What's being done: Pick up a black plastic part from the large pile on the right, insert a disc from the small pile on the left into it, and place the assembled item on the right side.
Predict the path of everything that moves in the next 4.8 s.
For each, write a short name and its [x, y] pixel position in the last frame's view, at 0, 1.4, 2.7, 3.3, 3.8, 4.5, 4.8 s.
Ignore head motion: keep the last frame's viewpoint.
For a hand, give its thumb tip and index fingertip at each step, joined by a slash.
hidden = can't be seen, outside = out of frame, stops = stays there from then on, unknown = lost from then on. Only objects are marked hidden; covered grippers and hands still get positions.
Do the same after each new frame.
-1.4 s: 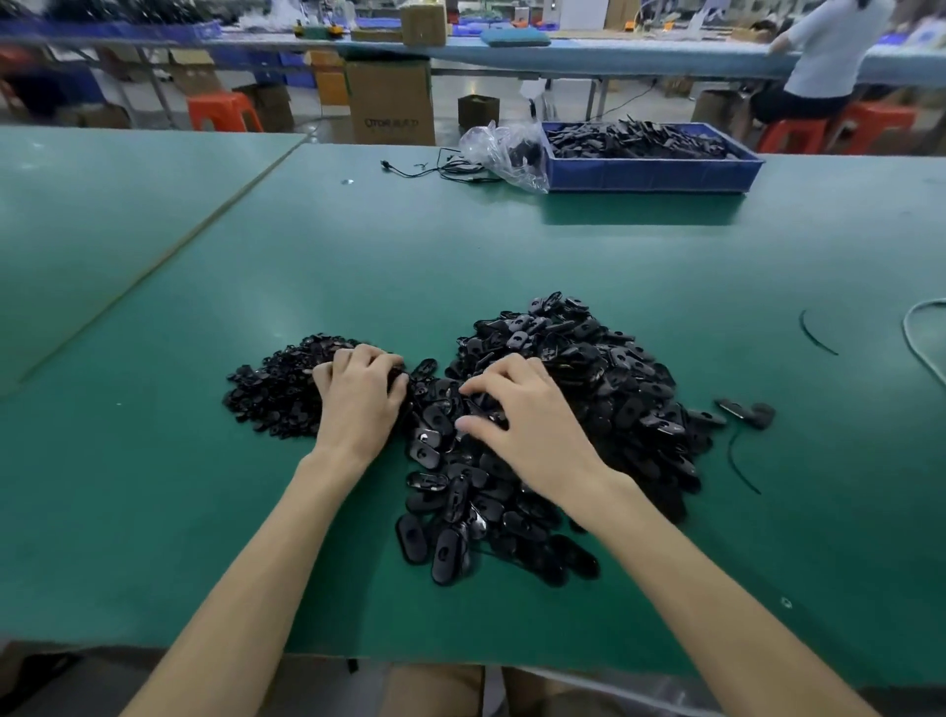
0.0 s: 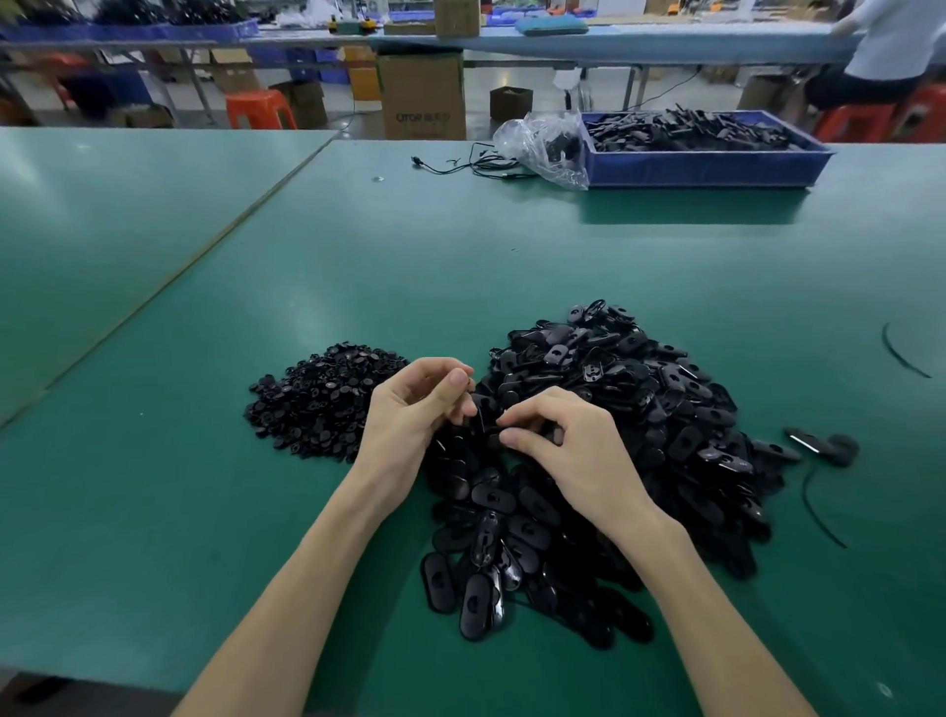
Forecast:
black oval plastic part: [532, 427] [509, 396] stops
small black disc: [470, 384] [484, 386] [489, 383] [491, 382] [488, 396] [496, 393] [496, 392]
left hand: [463, 378]/[469, 377] [479, 381]/[482, 378] [480, 384]/[491, 369] [483, 384]/[480, 382] [478, 397]/[481, 392] [488, 399]/[486, 397] [488, 398]/[478, 397]
right hand: [501, 437]/[500, 427] [492, 411]/[505, 376] [499, 413]/[500, 359] [495, 415]/[506, 378] [507, 404]/[498, 368] [505, 413]/[492, 380] [504, 411]/[497, 372]

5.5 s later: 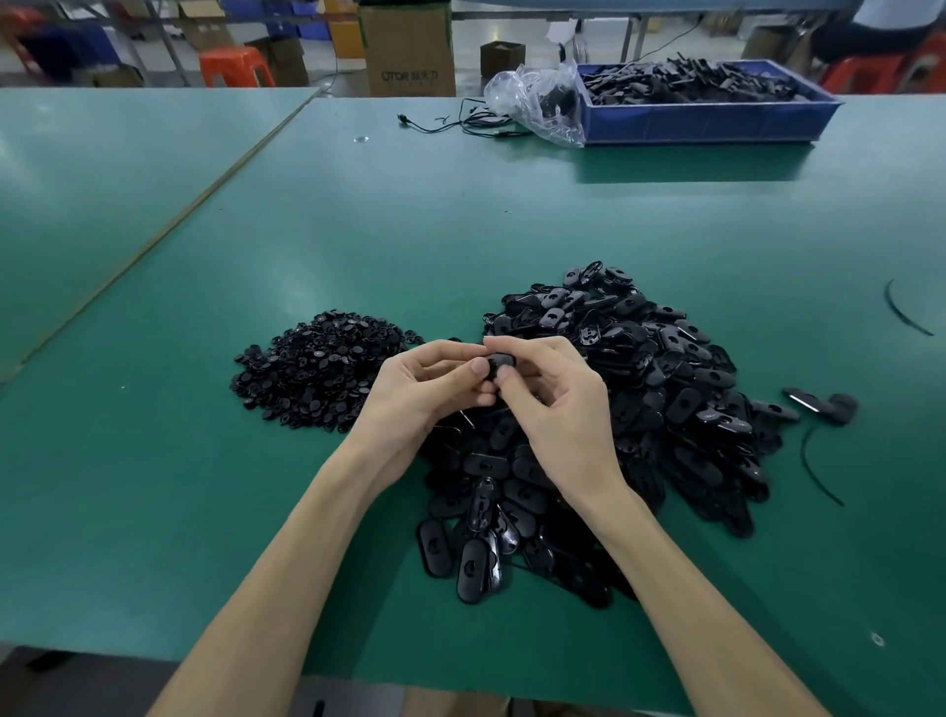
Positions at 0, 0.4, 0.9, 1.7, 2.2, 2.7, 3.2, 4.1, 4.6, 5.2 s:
black oval plastic part: [500, 364] [496, 364] [499, 368] [500, 372] [503, 373] [504, 370] [493, 372] [613, 325] [792, 395] [772, 388]
left hand: [481, 368]/[489, 357] [482, 366]/[487, 356] [484, 375]/[485, 367] [484, 384]/[487, 369] [486, 386]/[485, 374] [486, 382]/[485, 369] [481, 379]/[485, 362] [389, 354]/[399, 328] [405, 358]/[407, 356] [423, 345]/[431, 346]
right hand: [505, 369]/[488, 340] [503, 370]/[486, 341] [493, 371]/[487, 351] [500, 374]/[500, 360] [498, 380]/[498, 363] [502, 376]/[501, 360] [505, 377]/[501, 361] [607, 336]/[616, 311] [772, 389]/[778, 391] [585, 353]/[586, 335]

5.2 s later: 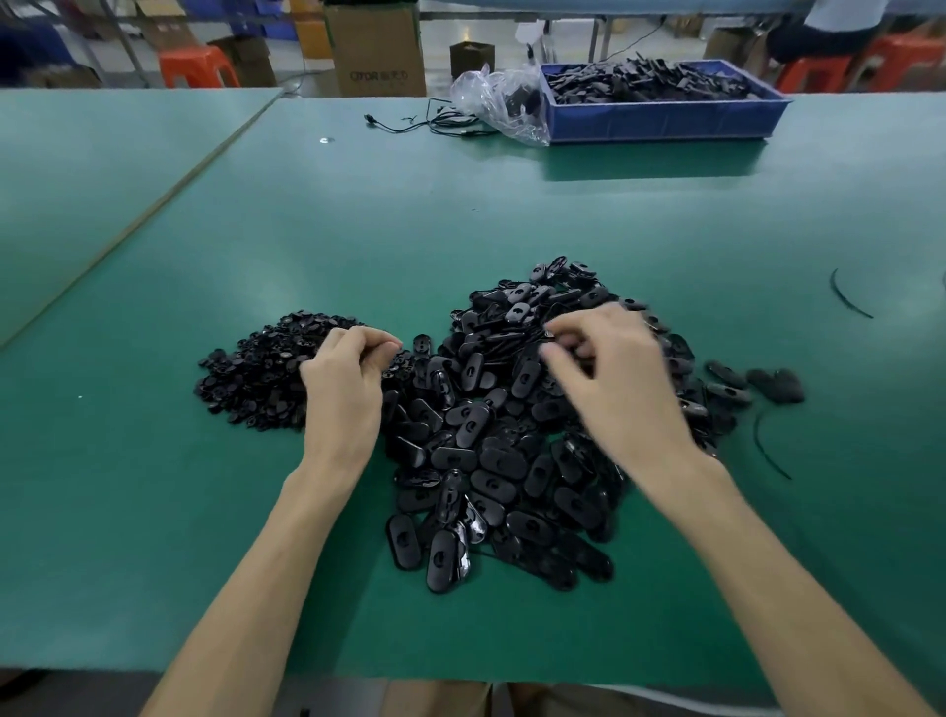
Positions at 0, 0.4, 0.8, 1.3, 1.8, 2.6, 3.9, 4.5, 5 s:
black oval plastic part: hidden [475, 372] [473, 364] [457, 347] [447, 352] [451, 361] [442, 342] [433, 349] [448, 347]
small black disc: [401, 349] [416, 349] [437, 353] [447, 347] [444, 349] [452, 354] [456, 347] [444, 358] [454, 352]
left hand: [388, 344]/[397, 344] [407, 351]/[412, 351] [426, 354]/[434, 349] [439, 353]/[441, 348] [439, 353]/[439, 343] [449, 366]/[445, 348] [418, 350]/[419, 340] [427, 345]/[437, 330] [444, 366]/[446, 337]
right hand: [547, 346]/[547, 328] [467, 376]/[466, 347] [473, 379]/[466, 345] [469, 354]/[464, 333] [447, 360]/[449, 351] [458, 358]/[456, 359] [463, 350]/[470, 341] [452, 359]/[453, 350] [462, 357]/[462, 348]

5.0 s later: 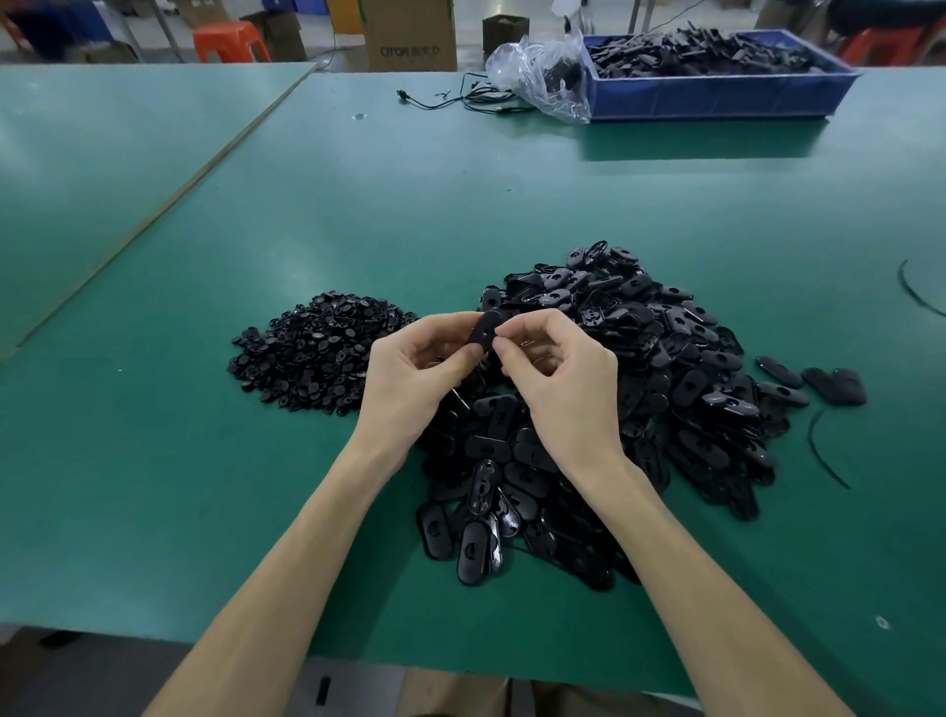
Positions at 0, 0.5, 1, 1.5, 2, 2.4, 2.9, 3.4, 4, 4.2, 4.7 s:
black oval plastic part: [485, 333] [493, 335] [486, 335] [492, 332] [493, 331] [489, 335] [480, 346] [478, 353] [489, 347] stops
left hand: [480, 353]/[482, 322] [486, 357]/[490, 327] [470, 342]/[476, 329] [484, 347]/[492, 331] [483, 347]/[494, 333] [481, 351]/[490, 337] [475, 357]/[488, 338] [475, 361]/[485, 345] [485, 359]/[491, 334] stops
right hand: [499, 344]/[500, 334] [503, 344]/[499, 338] [499, 349]/[478, 333] [497, 340]/[497, 322] [497, 338]/[500, 328] [494, 342]/[497, 334] [493, 344]/[496, 340] [491, 354]/[496, 353] [501, 351]/[499, 337] stops

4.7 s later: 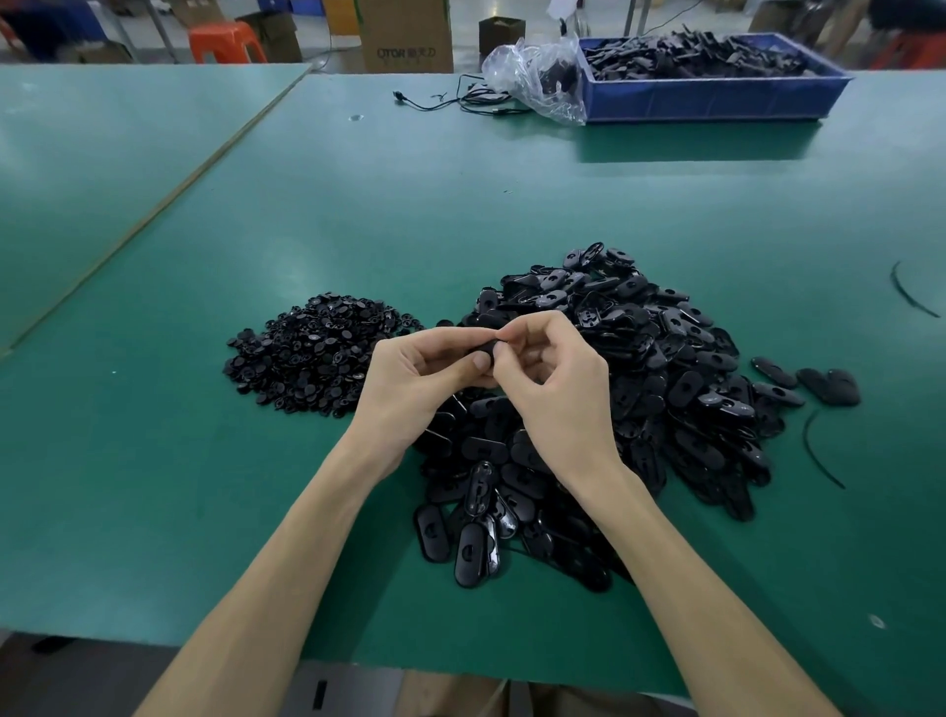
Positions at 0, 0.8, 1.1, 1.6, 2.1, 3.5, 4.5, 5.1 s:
black oval plastic part: [489, 349] [526, 354] [758, 331] hidden hidden [800, 372] stops
small black disc: hidden hidden hidden hidden hidden [429, 329] [477, 349] [483, 358]
left hand: [487, 362]/[493, 336] [466, 339]/[474, 326] [372, 339]/[386, 311] [388, 343]/[389, 335] [390, 339]/[390, 339] [427, 337]/[423, 327] [489, 359]/[473, 351] [487, 362]/[478, 363]
right hand: [500, 348]/[501, 340] [533, 354]/[529, 339] [765, 327]/[762, 326] [803, 367]/[800, 364] [711, 360]/[713, 352] [488, 357]/[497, 347] [495, 348]/[479, 334] [487, 366]/[477, 357]

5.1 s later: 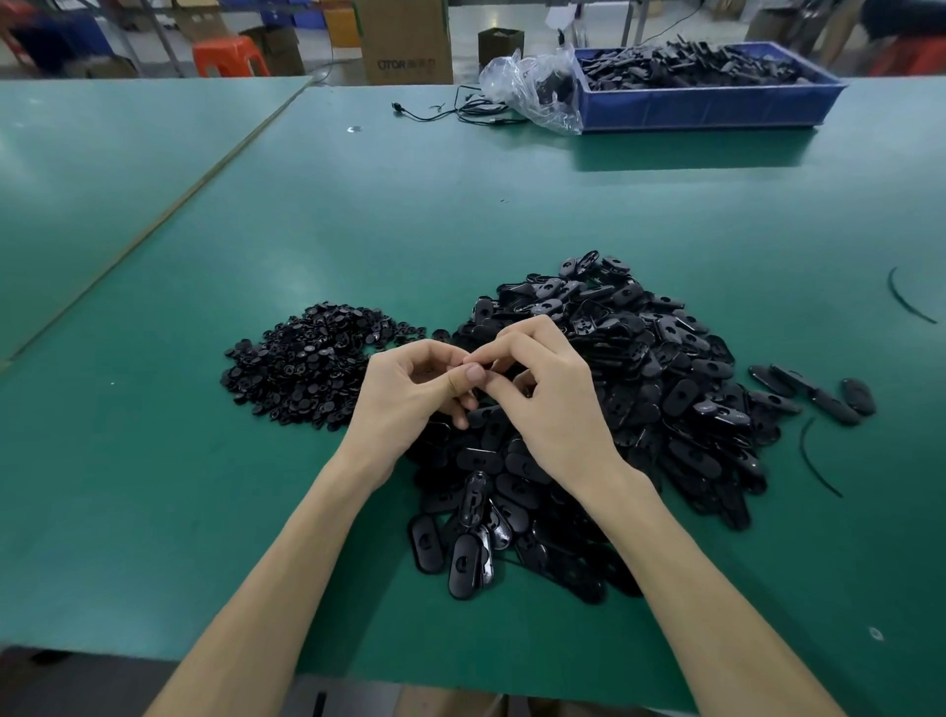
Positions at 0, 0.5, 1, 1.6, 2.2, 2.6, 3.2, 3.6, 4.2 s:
black oval plastic part: [482, 370] [484, 358] [489, 355] [476, 345] stops
small black disc: [477, 367] [483, 361] [486, 359] [500, 338] [499, 336] [495, 339] [494, 340] [486, 349] hidden
left hand: [481, 370]/[473, 372] [474, 370]/[482, 358] [471, 366]/[483, 355] [457, 349]/[470, 343] [458, 351]/[469, 344] [459, 353]/[471, 346] [460, 349]/[474, 346] stops
right hand: [482, 374]/[472, 366] [488, 367]/[488, 362] [487, 366]/[490, 361] [504, 347]/[504, 332] [506, 341]/[506, 327] [499, 346]/[503, 328] [500, 346]/[500, 338] [491, 355]/[491, 347] [494, 358]/[481, 340]

